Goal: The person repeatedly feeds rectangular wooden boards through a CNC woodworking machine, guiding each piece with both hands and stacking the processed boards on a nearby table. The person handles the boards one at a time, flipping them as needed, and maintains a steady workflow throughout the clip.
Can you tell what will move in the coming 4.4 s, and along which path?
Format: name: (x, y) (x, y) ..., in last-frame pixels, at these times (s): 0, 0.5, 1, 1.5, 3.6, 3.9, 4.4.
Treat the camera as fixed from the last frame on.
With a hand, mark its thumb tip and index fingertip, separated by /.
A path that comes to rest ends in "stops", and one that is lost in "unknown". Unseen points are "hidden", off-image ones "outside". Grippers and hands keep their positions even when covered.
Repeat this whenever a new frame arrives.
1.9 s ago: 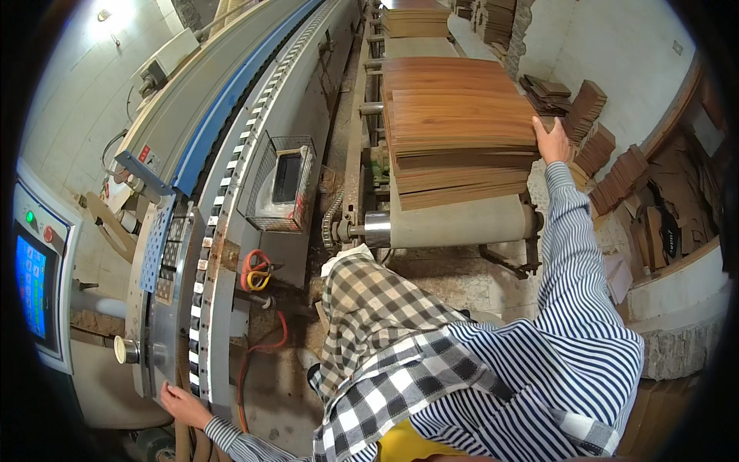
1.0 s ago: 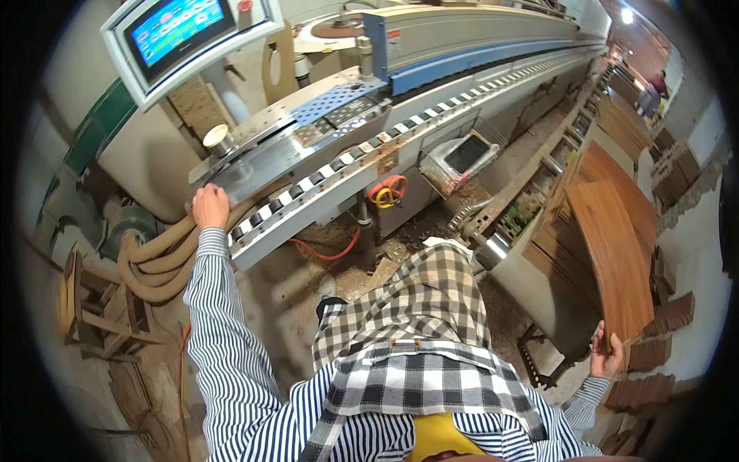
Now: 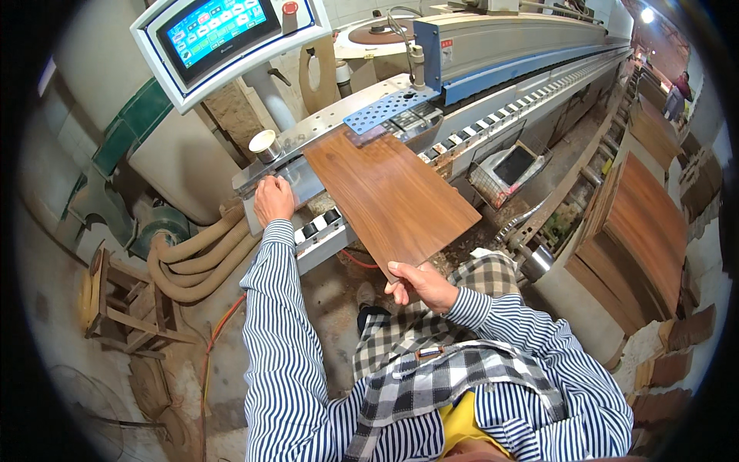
brown wood-grain board: (390, 198) (459, 167) (511, 145) (594, 84) stops
brown wood-grain board: (649, 225) (649, 225) (649, 225) (648, 244) (413, 196) (432, 183) (469, 161)
right hand: (393, 267)/(390, 286) (450, 219)/(442, 236) (502, 175)/(491, 189) (663, 289)/(672, 286) (415, 245)/(409, 255) (430, 233)/(422, 244) (478, 196)/(470, 205)

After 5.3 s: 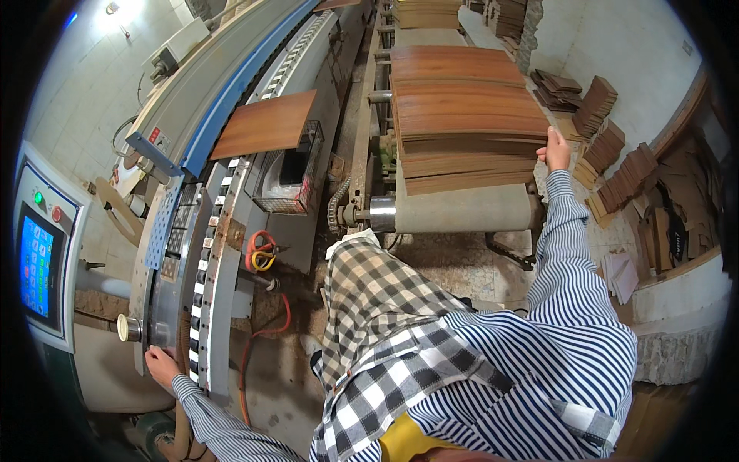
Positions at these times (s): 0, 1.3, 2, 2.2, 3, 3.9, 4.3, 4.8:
brown wood-grain board: (468, 111) (224, 268) (161, 352) (158, 345) (181, 256) (243, 62) stops
brown wood-grain board: hidden (446, 126) (446, 126) (446, 126) (446, 126) (459, 112) (465, 117) (465, 124)
right hand: (549, 128)/(551, 129) (370, 232)/(358, 223) (255, 337)/(264, 343) (254, 330)/(262, 335) (266, 225)/(271, 233) (530, 118)/(545, 113) (536, 122)/(545, 121) (545, 154)/(542, 153)

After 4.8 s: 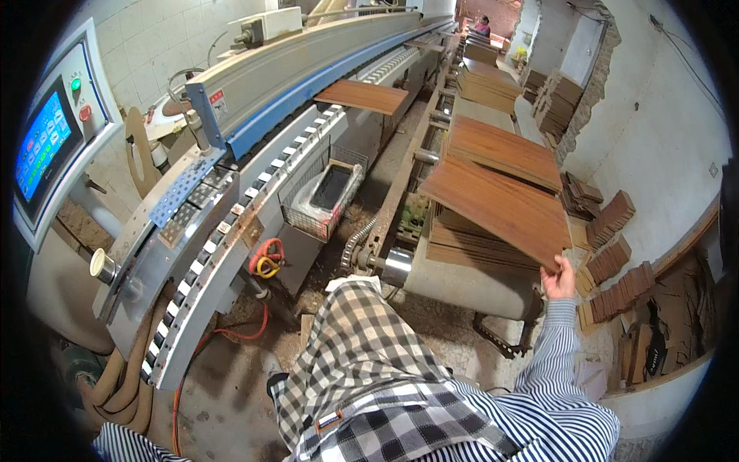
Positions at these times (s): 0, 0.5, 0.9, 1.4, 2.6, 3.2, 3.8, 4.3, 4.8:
brown wood-grain board: (499, 208) (440, 215) (231, 260) (151, 300) (334, 101) stops
brown wood-grain board: hidden (509, 206) (509, 206) (509, 206) (509, 206) (503, 200) (452, 221) (194, 278) (141, 311)
right hand: (558, 254)/(555, 252) (496, 271)/(491, 261) (356, 280)/(348, 265) (243, 341)/(257, 360) (349, 202)/(341, 209) (563, 233)/(568, 234) (493, 275)/(488, 263) (321, 294)/(314, 279) (249, 337)/(258, 354)

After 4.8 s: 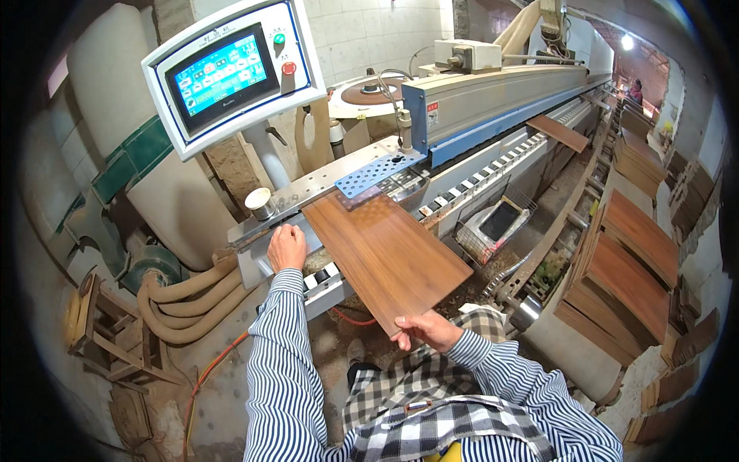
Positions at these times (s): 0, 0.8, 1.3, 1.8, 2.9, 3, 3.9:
brown wood-grain board: (385, 256) (409, 242) (463, 212) (596, 113) stops
brown wood-grain board: (629, 281) (629, 281) (629, 281) (629, 281) (581, 271) (555, 259) (390, 255)
right hand: (399, 318)/(395, 335) (416, 306)/(410, 319) (479, 256)/(471, 271) (627, 313)/(639, 310) (584, 346)/(580, 332) (566, 336)/(561, 322) (390, 329)/(376, 322)

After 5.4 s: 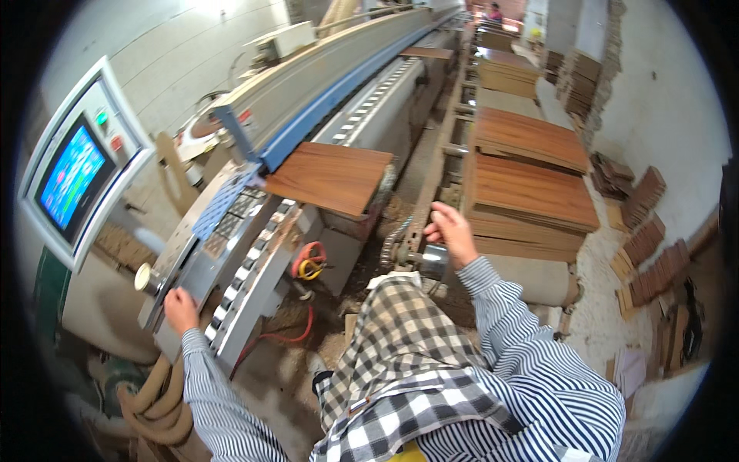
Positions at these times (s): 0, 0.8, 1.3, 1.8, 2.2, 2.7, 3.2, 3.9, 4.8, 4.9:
brown wood-grain board: (533, 191) (525, 196) (444, 214) (269, 272) (243, 288) (262, 261) (285, 233) (426, 51) stops
right hand: (438, 212)/(433, 207) (587, 239)/(583, 238) (511, 265)/(503, 257) (338, 310)/(327, 303) (299, 348)/(286, 341) (314, 312)/(313, 320) (334, 281)/(337, 295) (509, 203)/(513, 191) (559, 243)/(554, 247) (556, 244)/(552, 249)

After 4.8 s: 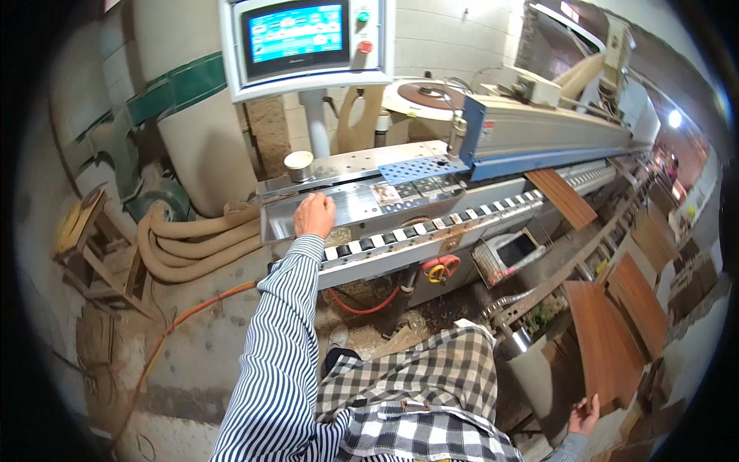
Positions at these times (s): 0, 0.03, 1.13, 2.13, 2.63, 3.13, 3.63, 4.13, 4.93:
brown wood-grain board: (604, 343) (603, 340) (403, 250) (487, 234) (591, 211) stops
brown wood-grain board: hidden hidden (612, 342) (612, 342) (612, 342) (604, 343) (591, 348) (509, 276) (401, 250)
left hand: (326, 200)/(322, 206) (326, 200)/(322, 206) (315, 196)/(313, 191) (315, 199)/(314, 198) (308, 195)/(305, 193) (307, 195)/(304, 194) (311, 198)/(310, 197) (315, 199)/(315, 199) (317, 200)/(315, 200)
right hand: (599, 396)/(593, 396) (597, 395)/(591, 396) (393, 335)/(372, 326) (459, 291)/(445, 305) (555, 305)/(550, 302) (625, 396)/(625, 402) (586, 406)/(583, 400) (531, 357)/(532, 337) (385, 329)/(374, 320)

